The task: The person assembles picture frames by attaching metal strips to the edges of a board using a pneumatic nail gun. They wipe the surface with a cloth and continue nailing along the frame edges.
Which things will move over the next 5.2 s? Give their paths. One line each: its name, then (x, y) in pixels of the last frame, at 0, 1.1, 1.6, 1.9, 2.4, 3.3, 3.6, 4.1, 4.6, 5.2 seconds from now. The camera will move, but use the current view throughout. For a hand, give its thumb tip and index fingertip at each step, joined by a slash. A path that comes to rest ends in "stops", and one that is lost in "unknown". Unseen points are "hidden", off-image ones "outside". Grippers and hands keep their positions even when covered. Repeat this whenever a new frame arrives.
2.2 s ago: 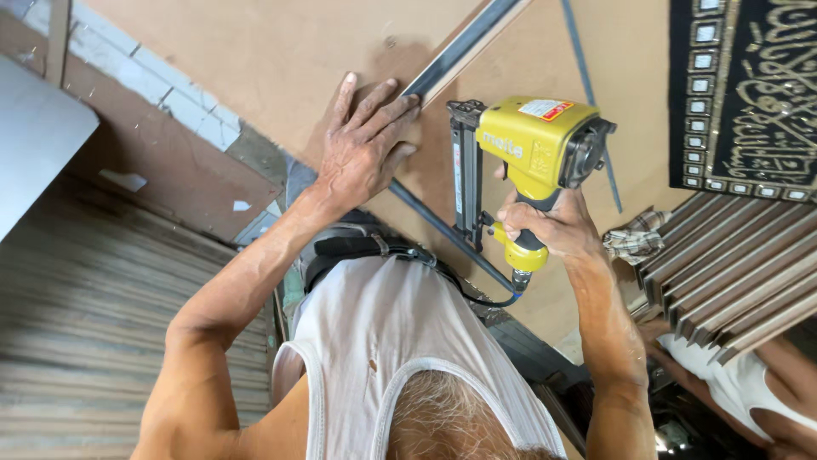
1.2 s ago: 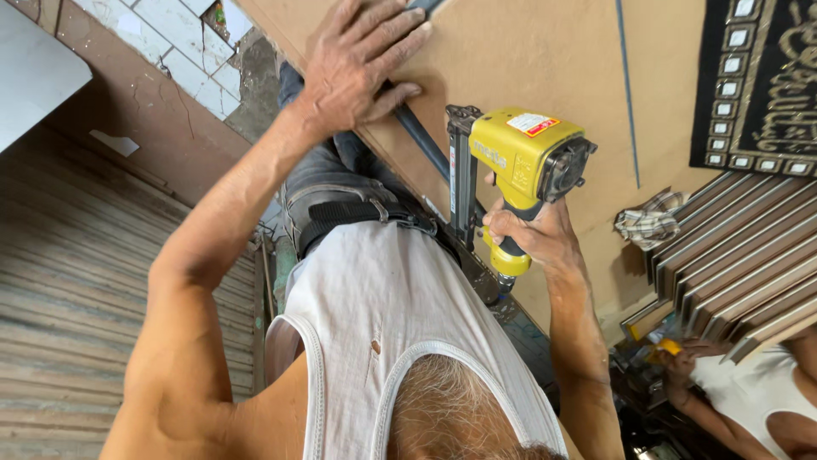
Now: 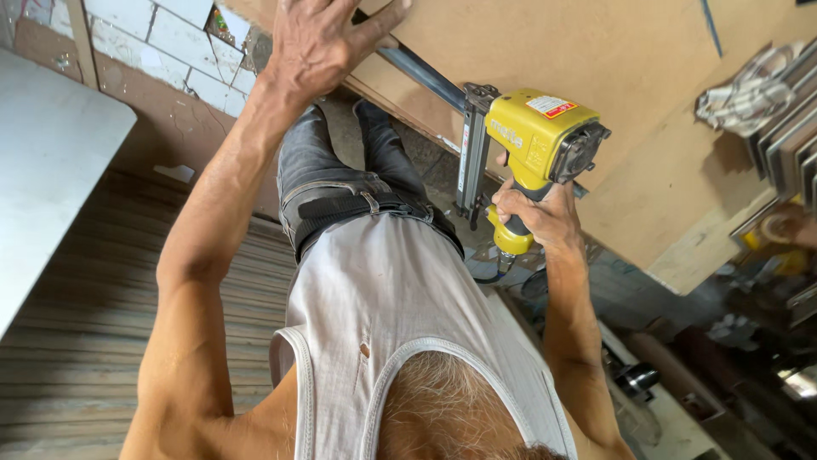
yellow pneumatic nail gun: (530, 156) (582, 222) (585, 235) (586, 231) (627, 220) (653, 184) stops
grey picture frame with brown backing: (562, 38) (427, 45) (430, 65) (430, 69) (447, 45) (565, 62) (743, 135) hidden hidden hidden
left hand: (393, 44)/(416, 15) (458, 114)/(485, 104) (500, 161)/(530, 151) (499, 160)/(527, 150) (503, 149)/(522, 136) outside outside (715, 187)/(765, 171) (543, 177)/(569, 149) outside
right hand: (502, 197)/(507, 159) (544, 250)/(552, 222) (549, 257)/(555, 232) (549, 255)/(555, 231) (607, 233)/(605, 209) (579, 218)/(587, 200) (584, 281)/(588, 281) unknown

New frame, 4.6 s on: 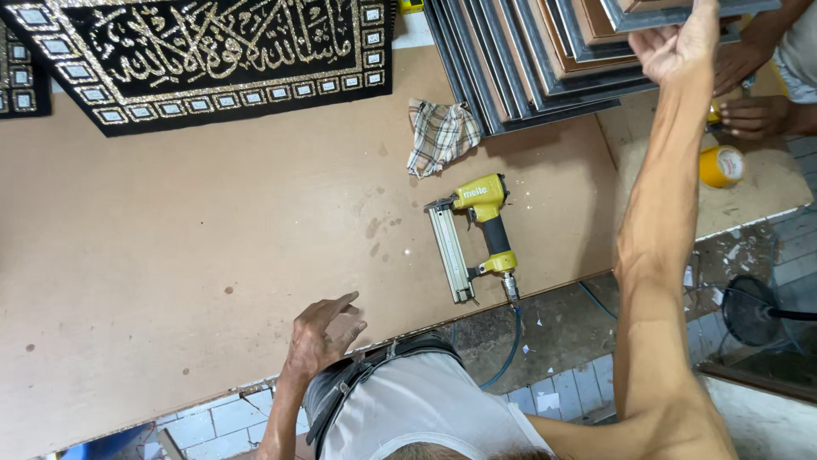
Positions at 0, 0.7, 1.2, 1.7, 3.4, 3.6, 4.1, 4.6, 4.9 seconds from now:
grey glazed picture frame with white inner border: hidden outside outside outside (234, 269) (224, 275) (223, 273) (229, 262) (222, 267)
plaid cloth: (440, 135) (440, 135) (440, 135) (440, 135) (373, 217) (328, 238) (363, 237) (235, 257) (267, 276)
left hand: (362, 324)/(353, 292) outside outside outside (94, 302)/(78, 274) (113, 282)/(73, 251) (118, 270)/(84, 254) (112, 285)/(93, 261) (112, 280)/(93, 261)

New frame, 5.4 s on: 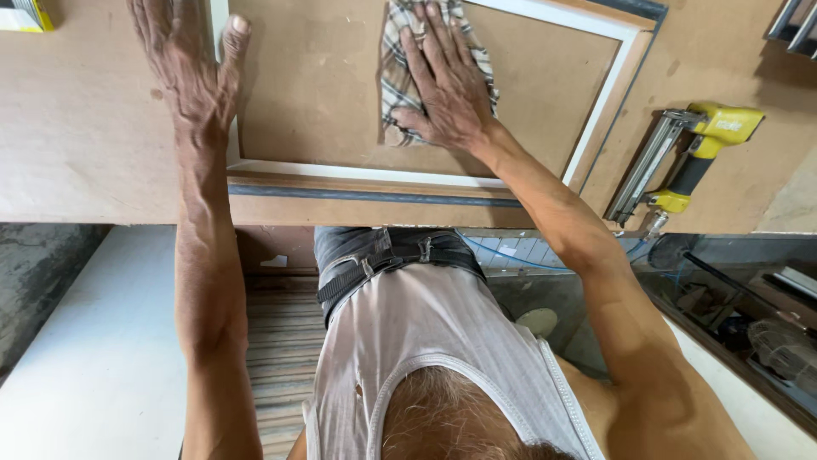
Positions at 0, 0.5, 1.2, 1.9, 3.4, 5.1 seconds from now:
plaid cloth: (431, 70) (429, 107) (554, 129) (550, 126) (548, 128) (287, 75)
left hand: (247, 19)/outside (251, 12)/outside (484, 91)/(470, 36) (477, 92)/(460, 36) (462, 83)/(433, 12) (224, 0)/outside
right hand: (403, 124)/(423, 47) (377, 137)/(383, 58) (488, 134)/(535, 74) (488, 135)/(539, 75) (491, 126)/(545, 66) (282, 130)/(276, 46)

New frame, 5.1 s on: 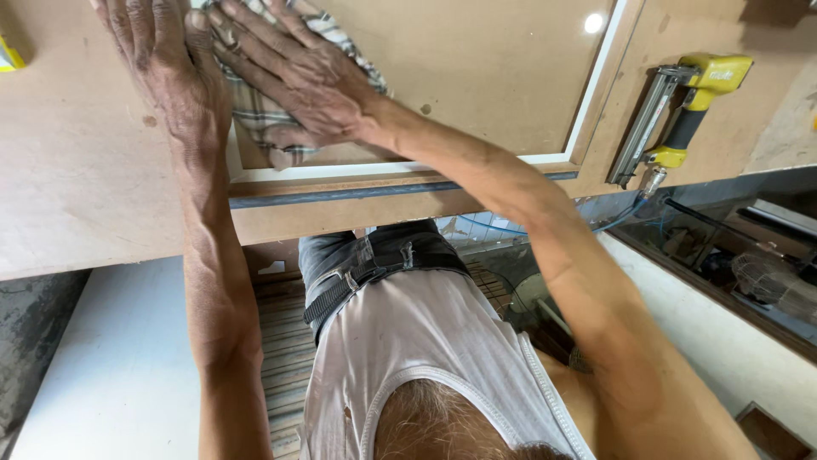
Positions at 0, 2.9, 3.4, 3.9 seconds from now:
grey glazed picture frame with white inner border: (408, 70) hidden (419, 85) (405, 88)
plaid cloth: (291, 83) hidden (517, 116) (288, 84)

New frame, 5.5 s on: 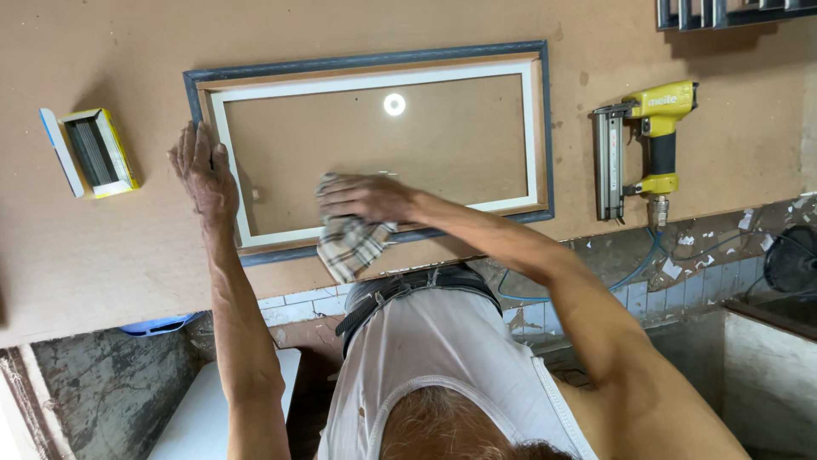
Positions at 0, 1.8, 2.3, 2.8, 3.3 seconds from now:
plaid cloth: (351, 230) (690, 39) hidden hidden hidden
black and gold calligraphy board with brown back: hidden (386, 101) (343, 170) (359, 157) (363, 160)
right hand: (329, 211)/(308, 215) (578, 55)/(578, 50) (516, 189)/(541, 152) (519, 169)/(549, 127) (526, 168)/(550, 128)

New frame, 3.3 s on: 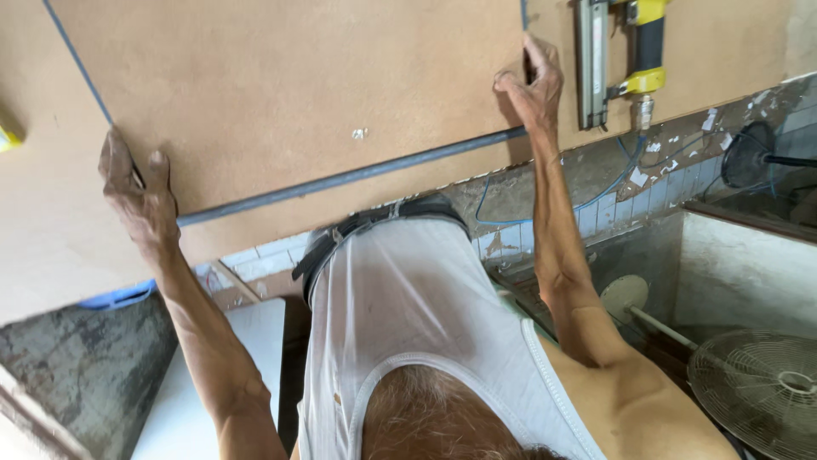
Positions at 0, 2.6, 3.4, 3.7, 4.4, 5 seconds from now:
black and gold calligraphy board with brown back: (300, 77) (312, 69) (317, 87) (316, 89) (301, 86) (301, 87)
left hand: (163, 145)/(111, 126) (170, 83)/(52, 24) (222, 208)/(154, 179) (222, 209)/(157, 180) (220, 210)/(153, 181) (217, 209)/(148, 179)
right hand: (494, 72)/(520, 18) (484, 4)/outside (510, 129)/(531, 85) (510, 128)/(530, 86) (503, 127)/(527, 83) (502, 129)/(523, 85)

